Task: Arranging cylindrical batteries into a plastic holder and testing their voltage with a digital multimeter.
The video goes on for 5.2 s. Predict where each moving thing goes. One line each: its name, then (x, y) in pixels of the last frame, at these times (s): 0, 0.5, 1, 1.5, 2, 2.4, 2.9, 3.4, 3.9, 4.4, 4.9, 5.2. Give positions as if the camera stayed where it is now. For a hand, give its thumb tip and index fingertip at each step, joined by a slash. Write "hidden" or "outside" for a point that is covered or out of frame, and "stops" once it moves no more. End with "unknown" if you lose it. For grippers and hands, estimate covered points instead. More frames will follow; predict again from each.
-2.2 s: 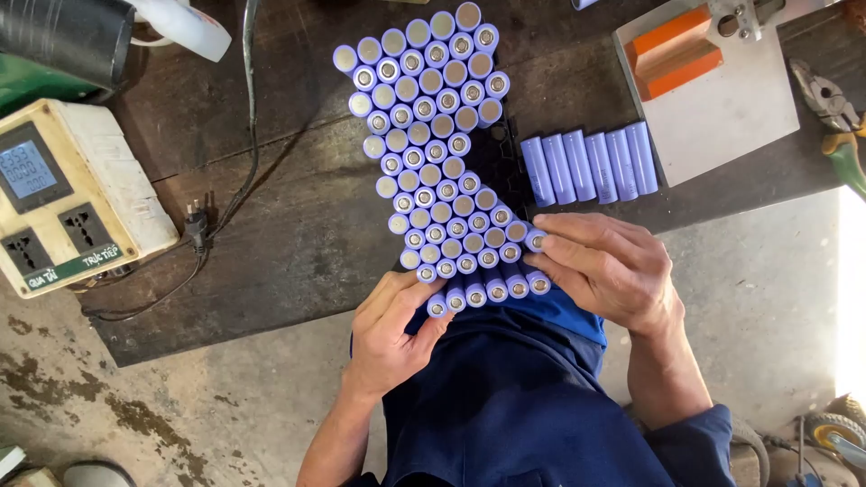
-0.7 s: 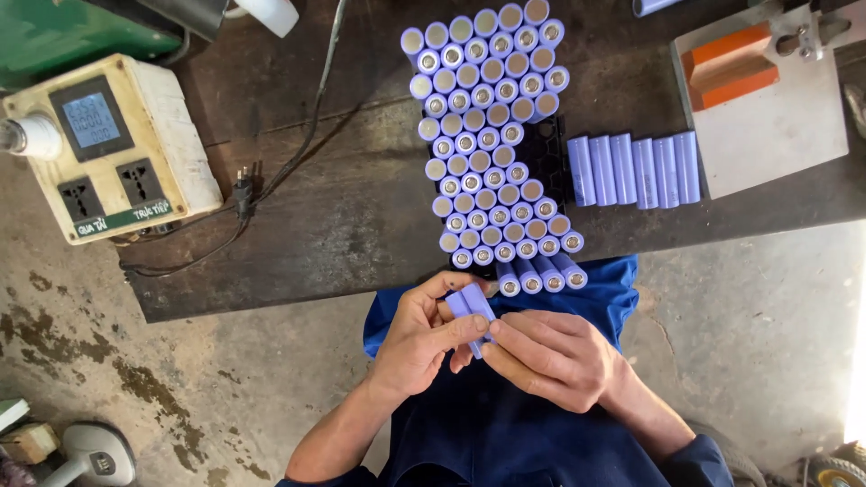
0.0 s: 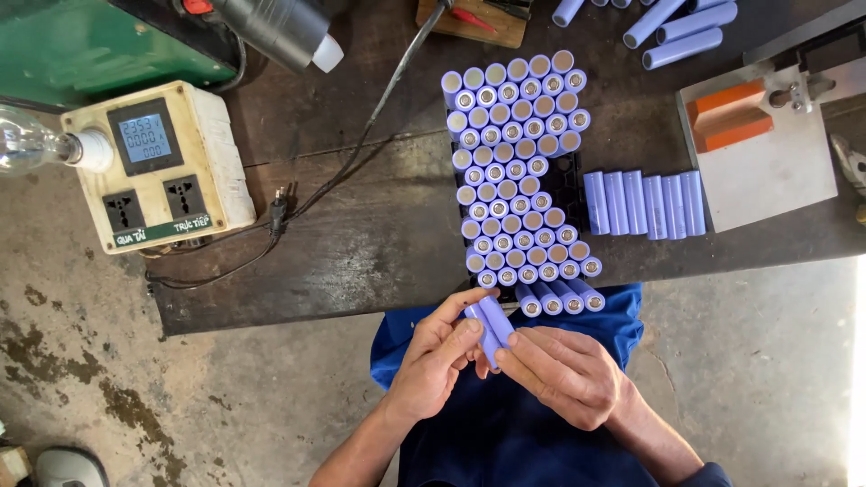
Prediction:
purple cylindrical battery: (482, 334) (479, 328) (484, 329) (476, 294) (484, 307) (482, 297) stops
purple cylindrical battery: (498, 322) (495, 317) (499, 317) (495, 297) stops
left hand: (477, 323)/(495, 294) (474, 320)/(488, 296) (475, 321)/(488, 294) (487, 307)/(493, 300) (492, 297)/(489, 287) (485, 299)/(477, 286) (441, 243)/(461, 202) (421, 155)/(467, 102) (420, 185)/(468, 139) (422, 203)/(463, 160) (428, 209)/(468, 179) (424, 223)/(460, 195)
right hand: (506, 358)/(506, 353) (501, 352)/(499, 346) (516, 349)/(503, 344) (527, 331)/(488, 323) (526, 309)/(500, 305) (503, 301)/(501, 302) (574, 323)/(582, 327) (623, 295)/(631, 285) (608, 291)/(621, 278) stops

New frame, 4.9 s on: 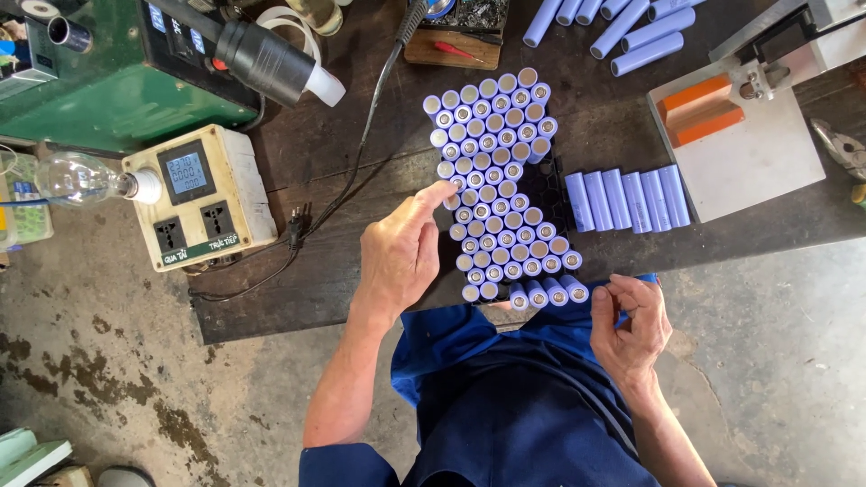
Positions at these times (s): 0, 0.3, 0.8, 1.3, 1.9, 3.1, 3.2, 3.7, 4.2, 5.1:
purple cylindrical battery: (518, 298) (518, 298) (518, 298) (518, 298) (518, 298) (513, 302) (505, 313) (525, 337) (517, 292) (508, 284)
left hand: (422, 216)/(455, 186) (419, 229)/(449, 201) (423, 251)/(459, 222) (439, 270)/(473, 250) (435, 282)/(465, 267) (522, 305)/(514, 298) (509, 323)/(499, 316) (505, 332)/(523, 333) (506, 329)/(512, 333) (540, 299)/(544, 283)
right hand: (605, 286)/(614, 277) (603, 286)/(614, 277) (603, 288)/(615, 279) (602, 287)/(614, 278) (603, 285)/(616, 277) (552, 301)/(584, 274) (578, 312)/(612, 300) (528, 351)/(532, 340) (515, 296)/(522, 300) (559, 300)/(577, 269)

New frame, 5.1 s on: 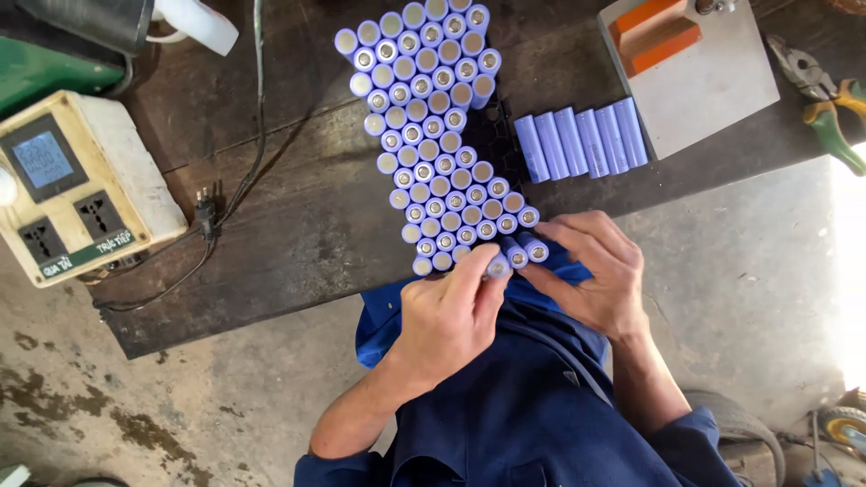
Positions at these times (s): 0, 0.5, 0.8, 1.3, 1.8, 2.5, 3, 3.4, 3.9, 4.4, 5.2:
purple cylindrical battery: (497, 264) (494, 265) (492, 244) (486, 236) hidden hidden hidden hidden (477, 244) stops
purple cylindrical battery: (516, 253) (516, 253) (516, 253) (516, 253) (514, 251) (479, 265) (502, 241) stops
purple cylindrical battery: (534, 248) (534, 248) (534, 248) (534, 248) (533, 245) (558, 249) (534, 235) (526, 233) stops
left hand: (498, 266)/(500, 248) (487, 282)/(479, 254) (483, 253)/(489, 254) (492, 252)/(491, 240) (521, 270)/(514, 243) (478, 269)/(476, 239) (502, 251)/(517, 247) (493, 252)/(513, 248) (469, 279)/(399, 254) (459, 274)/(400, 238) (434, 272)/(390, 234)
right hand: (518, 262)/(535, 227) (508, 246)/(515, 230) (525, 241)/(528, 217) (521, 245)/(529, 224) (523, 246)/(530, 226) (556, 259)/(563, 233) (533, 243)/(551, 227) (533, 237)/(528, 234) (610, 211)/(627, 197) (553, 216)/(538, 121) (532, 187)/(510, 121)

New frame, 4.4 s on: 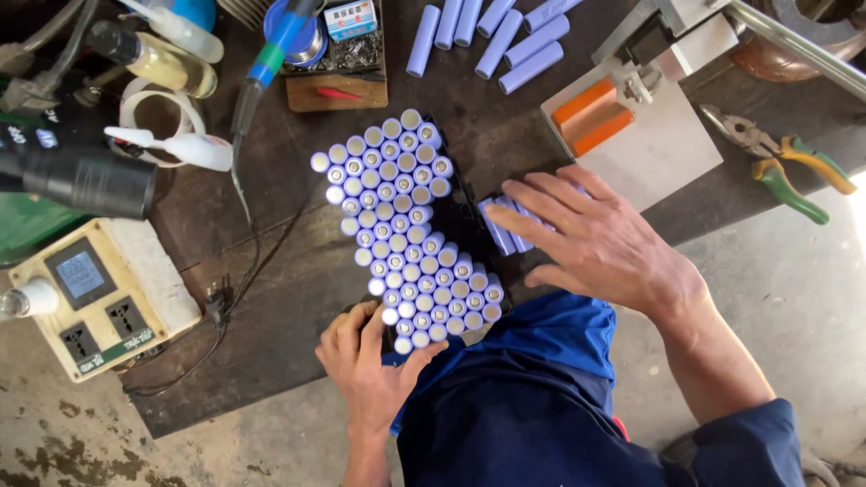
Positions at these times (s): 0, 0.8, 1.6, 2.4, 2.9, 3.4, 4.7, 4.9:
purple cylindrical battery: (514, 227) hidden (482, 241) (459, 162) (436, 169) (456, 193) (444, 200) (449, 194)
purple cylindrical battery: hidden hidden (538, 221) (445, 174) (441, 183) (420, 203) hidden hidden
left hand: (444, 342)/(387, 312) (421, 341)/(377, 309) (503, 242)/(524, 218) (452, 172)/(452, 138) (427, 173)/(432, 146) (459, 206)/(456, 178) (443, 200)/(448, 206) (430, 203)/(438, 200)
right hand: (524, 282)/(492, 207) (501, 258)/(472, 203) (496, 243)/(466, 231) (499, 208)/(482, 138) (451, 210)/(460, 134) (467, 206)/(463, 170) (462, 201)/(465, 210) (459, 202)/(456, 194)

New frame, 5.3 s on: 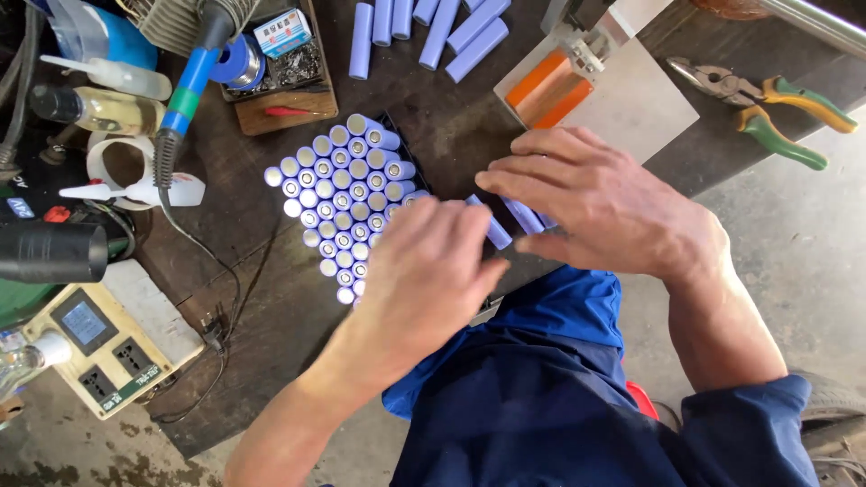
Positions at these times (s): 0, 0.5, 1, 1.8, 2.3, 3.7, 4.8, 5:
purple cylindrical battery: (489, 223) (348, 230) (308, 263) (392, 221) (392, 226) (396, 249) hidden hidden
purple cylindrical battery: (524, 214) (574, 177) (543, 240) (467, 221) (442, 222) (414, 221) (396, 233) (396, 234)
left hand: (506, 264)/(473, 242) (400, 284)/(350, 189) (314, 287)/(298, 269) (392, 251)/(389, 235) (375, 246)/(391, 240) (330, 259)/(343, 247) (390, 244)/(378, 239) (406, 232)/(386, 239)
right hand: (514, 248)/(485, 173) (548, 227)/(572, 141) (562, 257)/(551, 227) (460, 237)/(471, 207) (437, 239)/(449, 212) (421, 224)/(425, 212) (415, 230)/(402, 225) (423, 229)/(406, 230)

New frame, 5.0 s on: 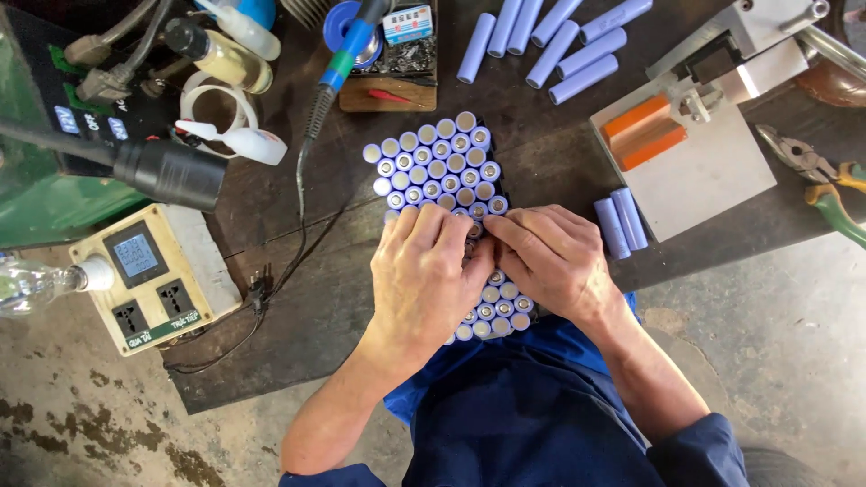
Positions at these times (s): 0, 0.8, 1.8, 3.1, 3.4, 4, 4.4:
purple cylindrical battery: (475, 230) (488, 222) (550, 243) (513, 247) (515, 249) hidden hidden
left hand: (482, 230)/(464, 232) (477, 232)/(466, 232) (472, 236)/(461, 220) (466, 231)/(450, 221) (471, 233)/(454, 226) (431, 275)/(425, 270) (433, 278)/(418, 269)
right hand: (501, 230)/(487, 228) (494, 225)/(504, 219) (527, 247)/(522, 231) (489, 231)/(482, 220) (491, 233)/(481, 220) (512, 230)/(462, 223) (493, 218)/(460, 221)

